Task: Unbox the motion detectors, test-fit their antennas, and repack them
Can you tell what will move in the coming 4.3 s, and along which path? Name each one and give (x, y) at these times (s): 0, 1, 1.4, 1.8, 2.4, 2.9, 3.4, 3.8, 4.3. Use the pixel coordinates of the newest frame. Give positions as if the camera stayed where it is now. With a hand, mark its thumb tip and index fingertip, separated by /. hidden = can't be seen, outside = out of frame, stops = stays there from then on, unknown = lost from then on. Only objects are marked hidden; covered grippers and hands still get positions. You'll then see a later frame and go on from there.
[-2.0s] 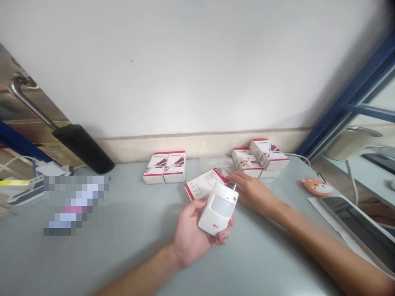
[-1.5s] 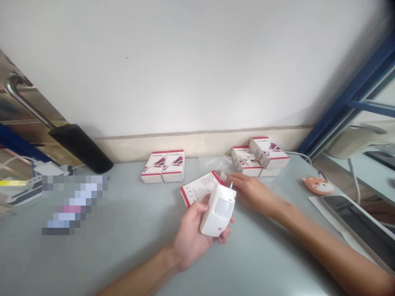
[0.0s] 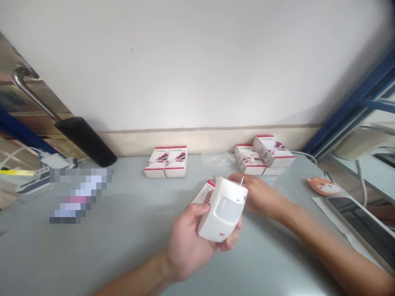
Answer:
white motion detector: (223, 210) (197, 175) (180, 166) (182, 168) (191, 174) (190, 173) (194, 177) (192, 181) (190, 172)
red and white product box: (203, 196) (202, 210) stops
clear plastic bag: (217, 161) (217, 161) (217, 161) (217, 161) (214, 164) (211, 166) (213, 164) (222, 155) (199, 148)
left hand: (210, 203)/(231, 203) (190, 173)/(203, 168) (176, 166)/(185, 159) (176, 167)/(187, 161) (186, 170)/(197, 168) (184, 169)/(194, 167) (191, 174)/(199, 173) (190, 176)/(196, 163) (185, 167)/(192, 164)
right hand: (238, 192)/(226, 192) (237, 172)/(232, 166) (223, 167)/(216, 152) (218, 162)/(213, 154) (222, 165)/(216, 158) (222, 164)/(211, 157) (219, 171)/(207, 158) (211, 182)/(196, 162) (216, 184)/(209, 177)

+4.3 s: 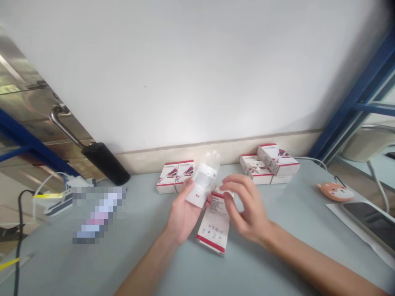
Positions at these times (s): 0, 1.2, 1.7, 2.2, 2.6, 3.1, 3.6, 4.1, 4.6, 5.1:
white motion detector: (201, 185) (218, 190) (219, 193) (218, 190) (217, 190) (218, 192) (220, 193) (217, 191) (202, 179) (197, 180)
clear plastic bag: (209, 165) (217, 182) (218, 189) (217, 186) (216, 187) (217, 191) (220, 193) (217, 190) (201, 178) (199, 180)
left hand: (196, 181)/(202, 178) (220, 207)/(207, 185) (219, 207)/(212, 188) (218, 207)/(212, 189) (212, 197)/(207, 180) (222, 209)/(202, 186) (224, 208)/(216, 190) (225, 209)/(218, 193) (199, 181)/(208, 181) (194, 179)/(205, 173)
right hand: (226, 195)/(219, 189) (230, 192)/(228, 187) (229, 200)/(229, 194) (228, 200)/(226, 197) (227, 204)/(221, 193) (228, 201)/(222, 184) (228, 203)/(226, 197) (227, 199)/(229, 204) (226, 191)/(224, 195) (232, 183)/(225, 178)

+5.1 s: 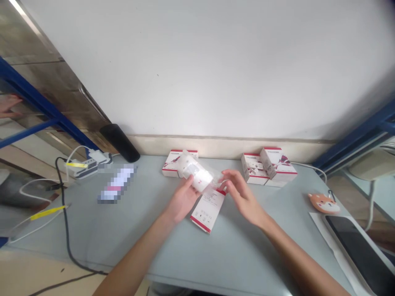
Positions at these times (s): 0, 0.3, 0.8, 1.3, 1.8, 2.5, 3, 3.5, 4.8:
white motion detector: (197, 174) (200, 181) (202, 184) (205, 183) (205, 183) (211, 183) (212, 184) (207, 187) (212, 185)
clear plastic bag: (198, 174) (200, 180) (202, 183) (205, 182) (205, 182) (210, 182) (210, 183) (207, 187) (212, 182)
left hand: (194, 174)/(204, 169) (202, 184)/(209, 173) (205, 187)/(209, 179) (207, 193)/(206, 170) (208, 193)/(211, 181) (211, 197)/(201, 167) (209, 196)/(192, 172) (205, 190)/(202, 180) unknown
right hand: (227, 183)/(222, 176) (219, 186)/(216, 183) (225, 180)/(218, 179) (225, 180)/(221, 182) (225, 180)/(224, 184) (230, 176)/(231, 184) (231, 174)/(233, 181) (225, 180)/(228, 188) (214, 208)/(217, 175)

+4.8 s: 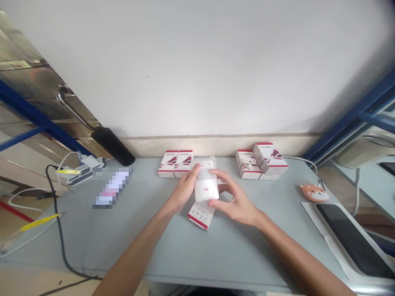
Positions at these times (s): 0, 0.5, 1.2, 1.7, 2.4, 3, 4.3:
white motion detector: (206, 183) (222, 167) (218, 165) (212, 168) (212, 180) (215, 181) (216, 189)
red and white product box: (202, 213) (209, 205) (209, 200) (208, 184) (206, 197) (215, 198) (215, 201)
clear plastic bag: (206, 180) (223, 164) (218, 163) (213, 165) (212, 179) (215, 180) (216, 188)
right hand: (209, 205)/(210, 173) (221, 177)/(225, 164) (218, 177)/(223, 170) (219, 182)/(223, 179) (224, 185)/(219, 177) (219, 185)/(217, 179) (240, 169)/(235, 164)

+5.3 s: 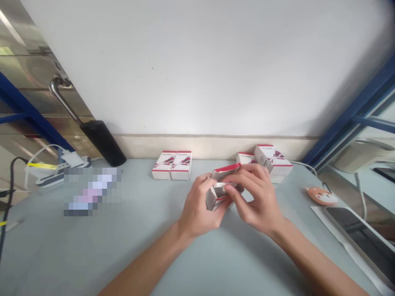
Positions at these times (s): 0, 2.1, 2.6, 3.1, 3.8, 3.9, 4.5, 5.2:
red and white product box: (223, 189) (224, 190) (226, 188) (225, 190) (226, 190) (225, 192) (223, 191) (186, 163)
small white mounting bracket: (220, 190) (226, 185) (228, 183) (225, 179) (224, 180) hidden hidden hidden
left hand: (226, 198)/(220, 182) (226, 195)/(226, 182) (224, 193)/(229, 181) (221, 187)/(225, 173) (222, 191)/(224, 174) (221, 190)/(224, 179) (218, 186)/(221, 180) (167, 157)/(167, 152)
right hand: (229, 185)/(224, 186) (252, 177)/(250, 174) (241, 187)/(238, 185) (235, 184)/(236, 173) (238, 180)/(239, 158) (236, 184)/(231, 170) (233, 188)/(228, 182) (194, 180)/(194, 159)

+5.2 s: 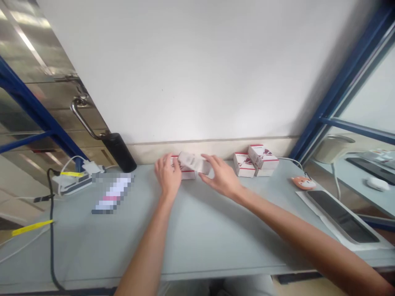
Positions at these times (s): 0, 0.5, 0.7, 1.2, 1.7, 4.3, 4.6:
red and white product box: (194, 163) (170, 157) (171, 160) (178, 156) stops
red and white product box: (244, 164) (244, 164) (244, 164) (236, 162) (235, 161) (227, 173) (228, 172)
right hand: (201, 176)/(200, 160) (170, 171)/(166, 160) (201, 167)/(199, 152) (240, 175)/(233, 164) (236, 173)/(238, 166) (242, 170)/(236, 167) (237, 172)/(238, 170)

